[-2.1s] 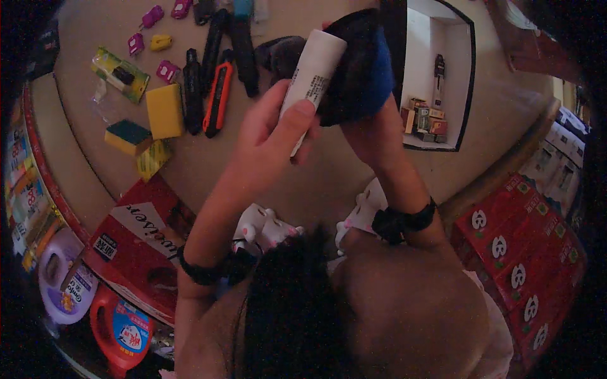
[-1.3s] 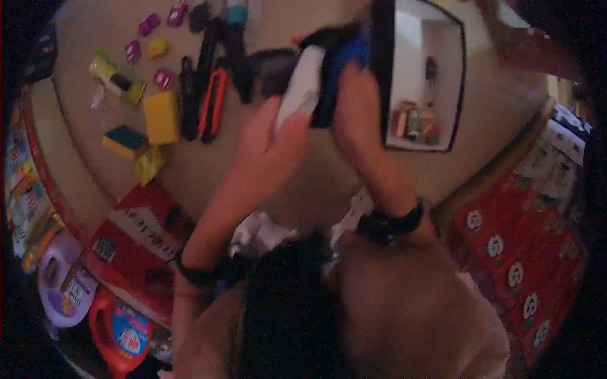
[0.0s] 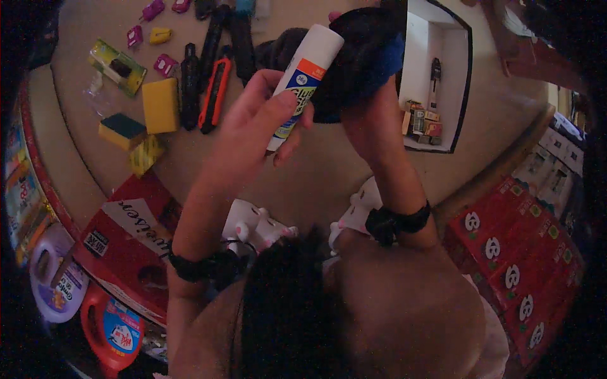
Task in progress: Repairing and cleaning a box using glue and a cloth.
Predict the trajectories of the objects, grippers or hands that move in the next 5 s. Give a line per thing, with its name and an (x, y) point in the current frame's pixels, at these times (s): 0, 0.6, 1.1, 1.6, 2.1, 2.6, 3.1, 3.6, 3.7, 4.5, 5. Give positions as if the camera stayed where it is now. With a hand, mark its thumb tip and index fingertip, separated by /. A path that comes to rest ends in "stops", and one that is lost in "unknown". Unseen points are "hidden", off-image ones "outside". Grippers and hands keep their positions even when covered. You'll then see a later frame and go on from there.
white glue stick: (303, 83) (298, 68) (324, 89) (314, 98) (274, 68) (268, 76) (262, 83) (282, 66) (276, 64) (270, 86) (269, 84)
blue and gray cloth: (356, 62) (319, 40) (325, 58) (314, 76) (317, 84) (281, 87) (299, 98) (304, 104) (307, 107) (295, 126) (309, 116)
left hand: (290, 90)/(295, 89) (312, 68)/(301, 60) (255, 43)/(256, 31) (302, 63)/(299, 44) (260, 31)/(258, 43) (262, 33)/(258, 52) (218, 27)/(221, 39) (239, 35)/(226, 31) (231, 31)/(222, 28) (220, 37)/(234, 51) (238, 37)/(253, 35)
right hand: (381, 53)/(345, 35) (317, 51)/(318, 26) (343, 53)/(322, 46) (322, 59)/(297, 60) (333, 68)/(316, 64) (283, 96)/(286, 64) (300, 98)/(302, 86) (336, 64)/(318, 68) (322, 82)/(313, 78) (292, 81)/(268, 89) (323, 97)/(286, 92)

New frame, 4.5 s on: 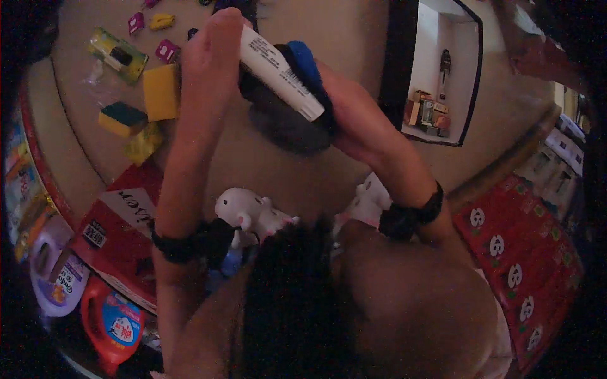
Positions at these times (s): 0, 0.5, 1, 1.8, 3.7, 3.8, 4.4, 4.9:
white glue stick: (275, 72) (274, 69) (269, 68) (265, 63) (278, 58) (275, 51) (277, 41) (281, 44)
blue and gray cloth: (302, 114) (316, 102) (302, 98) (302, 98) (303, 93) (307, 86) (299, 84) (302, 95)
left hand: (223, 21)/(237, 36) (242, 19)/(257, 18) (267, 30)/(259, 15) (251, 29)/(256, 3) (267, 19)/(270, 16) (263, 16)/(264, 14) (266, 6)/outside (265, 14)/(275, 4)
right hand: (299, 66)/(273, 75) (333, 83)/(292, 78) (310, 87)/(281, 77) (313, 72)/(271, 78) (306, 88)/(289, 68) (308, 74)/(297, 59) (302, 77)/(292, 54) (307, 81)/(292, 62)

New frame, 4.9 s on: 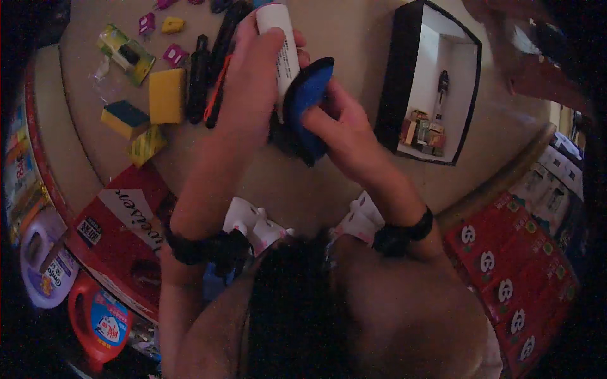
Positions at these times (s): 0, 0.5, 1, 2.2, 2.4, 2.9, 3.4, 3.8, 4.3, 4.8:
white glue stick: (285, 59) (270, 53) (257, 51) (259, 72) (258, 77) (260, 62) (267, 76) (260, 79) (247, 60) (239, 76)
blue and gray cloth: (302, 109) (296, 89) (282, 84) (303, 104) (306, 115) (278, 99) (302, 106) (297, 81) (293, 100) (296, 126)
left hand: (272, 29)/(282, 19) (260, 24)/(286, 19) (238, 33)/(269, 27) (229, 28)/(243, 13) (232, 29)/(245, 15) (246, 31)/(253, 21) (243, 42)/(247, 46) (242, 49)/(252, 50) (214, 30)/(203, 28) (211, 35)/(196, 33)
right hand: (307, 96)/(294, 76) (294, 93)/(297, 62) (277, 90)/(283, 71) (322, 85)/(295, 85) (326, 87)/(294, 86) (282, 98)/(277, 61) (310, 74)/(300, 69) (281, 108)/(291, 56) (291, 77)/(297, 41) (278, 97)/(272, 79)

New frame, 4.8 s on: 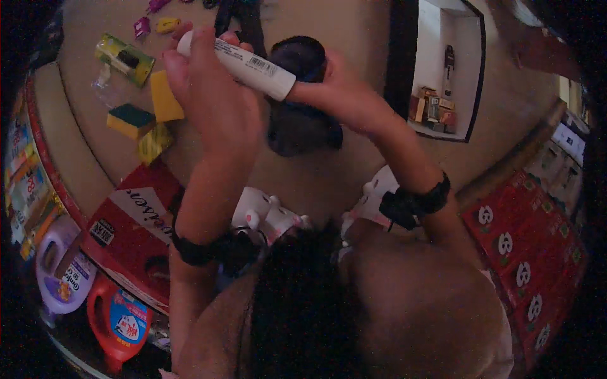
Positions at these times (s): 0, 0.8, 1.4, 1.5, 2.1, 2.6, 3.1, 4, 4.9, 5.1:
white glue stick: (239, 64) (280, 59) (253, 139) (258, 137) (310, 116) (301, 81) (256, 82) (251, 54) (253, 87) (255, 89)
blue and gray cloth: (302, 109) (328, 81) (283, 114) (279, 133) (351, 80) (351, 85) (395, 88) (310, 55) (272, 83) (286, 72)
left hand: (207, 28)/(193, 28) (265, 66)/(266, 61) (262, 86)/(287, 103) (271, 82)/(299, 103) (293, 126)/(284, 97) (280, 78)/(302, 36) (308, 71)/(291, 47) (258, 58)/(253, 29) (241, 97)/(249, 48) (257, 101)/(254, 62)
right hand: (281, 82)/(273, 64) (334, 49)/(331, 35) (340, 93)/(314, 76) (346, 95)/(319, 79) (360, 126)/(349, 116) (344, 105)/(335, 87) (400, 130)/(406, 82) (308, 98)/(291, 65) (310, 100)/(277, 81) (337, 107)/(297, 77)

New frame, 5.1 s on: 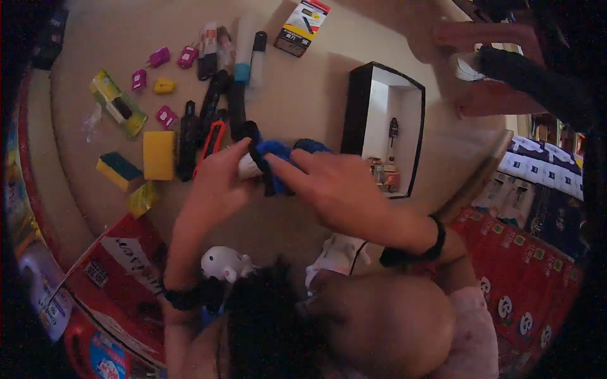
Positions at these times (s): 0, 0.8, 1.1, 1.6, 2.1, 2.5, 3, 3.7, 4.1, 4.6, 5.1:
white glue stick: (249, 167) (261, 191) (261, 191) (261, 210) (254, 215) (257, 209) (258, 209) (259, 180) (265, 201) (267, 205) (233, 164)
blue and gray cloth: (276, 157) (302, 177) (289, 180) (297, 188) (294, 195) (296, 192) (300, 190) (303, 188) (294, 183) (298, 188) (334, 154)
left hand: (249, 176)/(249, 145) (266, 207)/(269, 189) (257, 200)/(261, 177) (258, 219)/(259, 203) (266, 227)/(267, 208) (257, 221)/(261, 202) (266, 226)/(268, 203) (248, 183)/(248, 162) (260, 211)/(266, 194) (261, 222)/(266, 205) (262, 158)/(249, 152)
right hand: (311, 185)/(284, 163) (314, 206)/(289, 190) (317, 201)/(293, 186) (313, 217)/(289, 211) (315, 226)/(286, 216) (320, 225)/(294, 210) (326, 232)/(302, 210) (308, 204)/(284, 192) (318, 207)/(300, 203) (311, 225)/(294, 216) (371, 159)/(343, 131)

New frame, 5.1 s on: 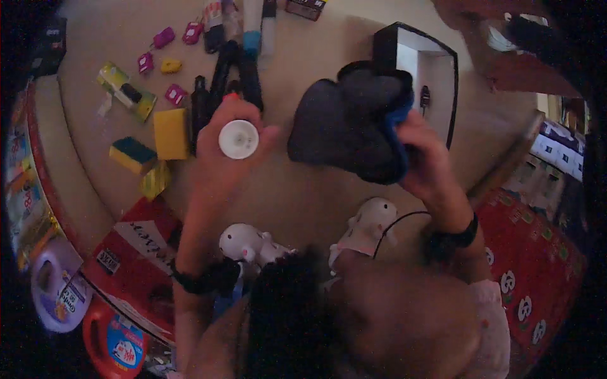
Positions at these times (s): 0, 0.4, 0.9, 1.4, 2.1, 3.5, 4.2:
white glue stick: (238, 139) (258, 147) (265, 142) (276, 173) (252, 146) (256, 143) (266, 172)
blue and gray cloth: (353, 123) (350, 145) (297, 146) (307, 142) (302, 159) (294, 140) (291, 147)
left hand: (272, 130)/(255, 125) (289, 141)/(272, 131) (275, 147)/(268, 113) (299, 199)/(301, 169) (259, 148)/(248, 122) (256, 155)/(248, 127) (277, 172)/(266, 143)
right hand: (397, 129)/(364, 96) (362, 186)/(343, 137) (317, 183)/(302, 163) (330, 177)/(308, 165) (307, 191)/(320, 176) (303, 150)/(300, 140) (301, 155)/(303, 148)

